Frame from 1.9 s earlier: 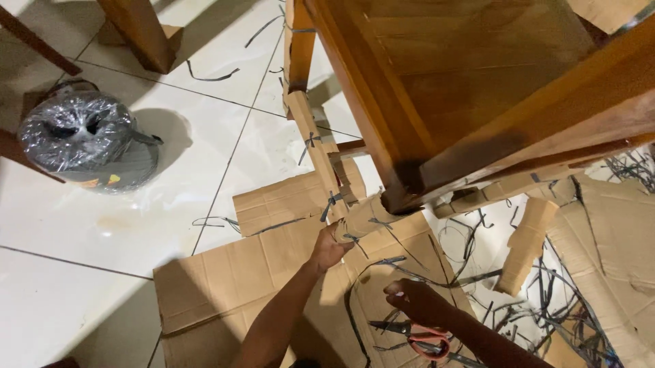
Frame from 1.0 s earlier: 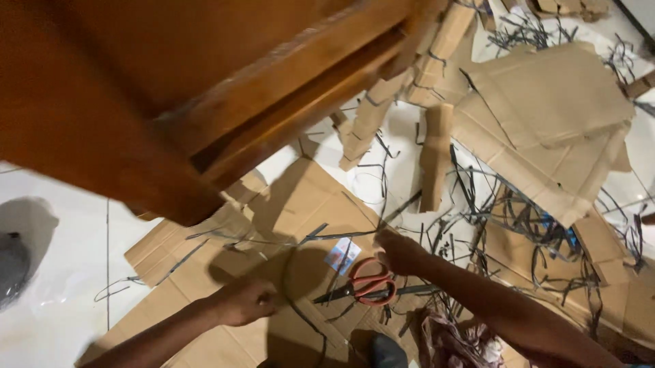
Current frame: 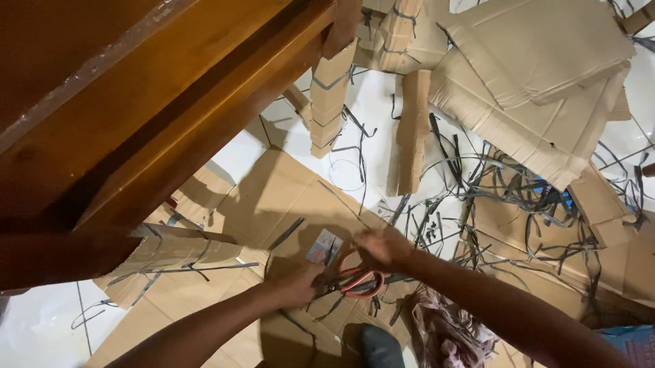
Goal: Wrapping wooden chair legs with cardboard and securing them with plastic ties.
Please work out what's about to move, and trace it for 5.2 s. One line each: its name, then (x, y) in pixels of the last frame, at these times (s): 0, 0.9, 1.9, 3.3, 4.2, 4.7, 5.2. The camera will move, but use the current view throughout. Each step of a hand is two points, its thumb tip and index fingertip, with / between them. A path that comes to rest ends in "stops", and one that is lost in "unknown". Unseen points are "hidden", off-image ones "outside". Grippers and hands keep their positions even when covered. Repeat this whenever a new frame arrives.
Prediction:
black plastic tie strip: (350, 250) (331, 250) (307, 243) (305, 244) (309, 248) (317, 235) (308, 202)
left hand: (319, 288)/(319, 280) (329, 240)/(327, 233) (303, 224)/(303, 229) (311, 244)/(313, 238) (315, 249)/(314, 244) (316, 244)/(315, 236) (281, 229)/(276, 226)
right hand: (352, 249)/(352, 247) (357, 264)/(339, 250) (325, 258)/(319, 253) (319, 251)/(318, 249) (321, 253)/(316, 251) (333, 236)/(333, 236) (401, 180)/(401, 180)

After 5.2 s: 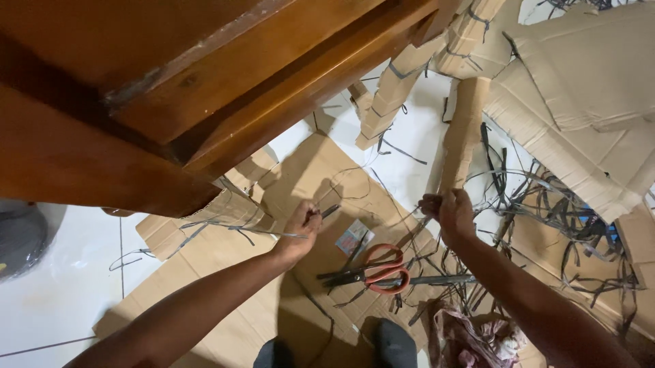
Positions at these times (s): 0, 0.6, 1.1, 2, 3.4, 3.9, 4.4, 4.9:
black plastic tie strip: (353, 194) (341, 228) (308, 254) (270, 203) (260, 200) (254, 207) (248, 205) (247, 217)
left hand: (321, 216)/(318, 212) (344, 236)/(344, 230) (283, 266)/(280, 275) (223, 264)/(223, 254) (255, 210)/(238, 191) (250, 213)/(238, 205) (216, 208)/(236, 212) (227, 226)/(228, 234)
right hand: (445, 189)/(443, 190) (361, 230)/(352, 212) (329, 248)/(330, 252) (316, 206)/(306, 210) (304, 193)/(297, 178) (288, 189)/(284, 172) (298, 191)/(294, 182) (278, 203)/(276, 203)

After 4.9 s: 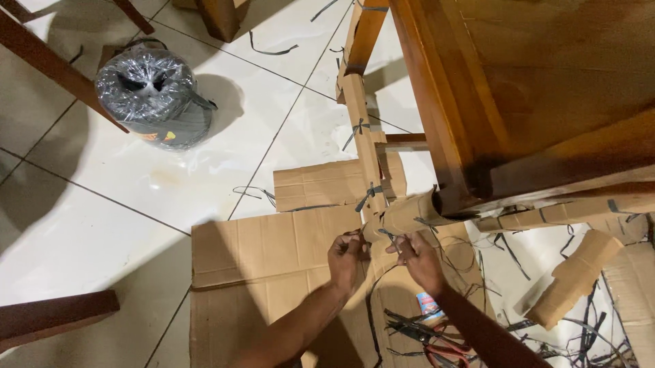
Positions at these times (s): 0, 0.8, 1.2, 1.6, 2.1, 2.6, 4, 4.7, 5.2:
left hand: (359, 235)/(358, 243) (374, 248)/(375, 250) (373, 250)/(375, 251) (374, 253)/(378, 253) (370, 255)/(371, 253) (370, 249)/(371, 249) (361, 237)/(360, 238) (367, 240)/(371, 242) (369, 244)/(370, 245)
right hand: (400, 241)/(395, 239) (374, 241)/(376, 240) (374, 242)/(374, 242) (368, 245)/(375, 252) (376, 248)/(376, 248) (382, 256)/(378, 246) (371, 244)/(375, 247) (375, 249)/(373, 250) (373, 250)/(368, 250)

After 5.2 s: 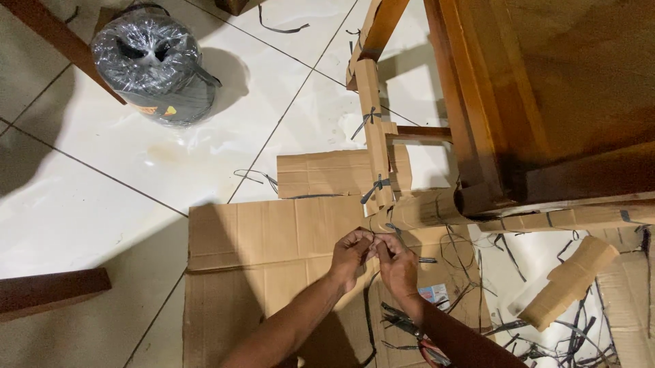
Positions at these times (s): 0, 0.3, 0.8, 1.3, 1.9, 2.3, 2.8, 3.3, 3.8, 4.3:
left hand: (372, 236)/(373, 238) (370, 241)/(370, 235) (364, 232)/(364, 232) (358, 217)/(363, 221) (363, 220)/(367, 223) (359, 221)/(364, 221) (362, 214)/(367, 218) (363, 221)/(366, 225) (369, 226)/(370, 231) (366, 226)/(369, 229)
right hand: (376, 243)/(372, 243) (378, 243)/(372, 242) (369, 240)/(364, 239) (382, 241)/(379, 241) (385, 242)/(379, 238) (385, 245)/(378, 243) (384, 235)/(378, 234) (388, 240)/(382, 239) (386, 242)/(383, 245) (390, 236)/(386, 236)

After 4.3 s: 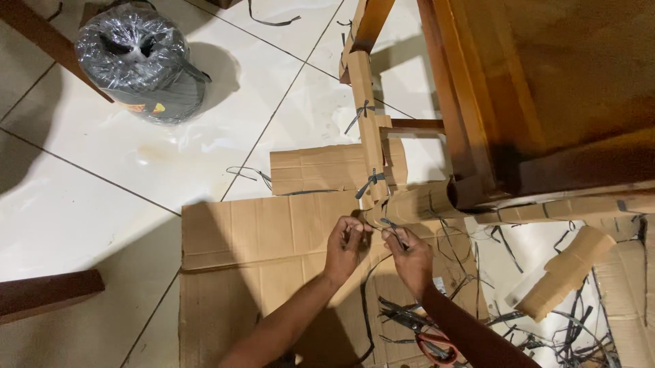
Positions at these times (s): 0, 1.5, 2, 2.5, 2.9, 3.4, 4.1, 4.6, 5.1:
right hand: (385, 235)/(381, 235) (374, 238)/(372, 238) (373, 236)/(372, 235) (376, 239)/(372, 237) (378, 239)/(373, 239) (374, 234)/(378, 236) stops

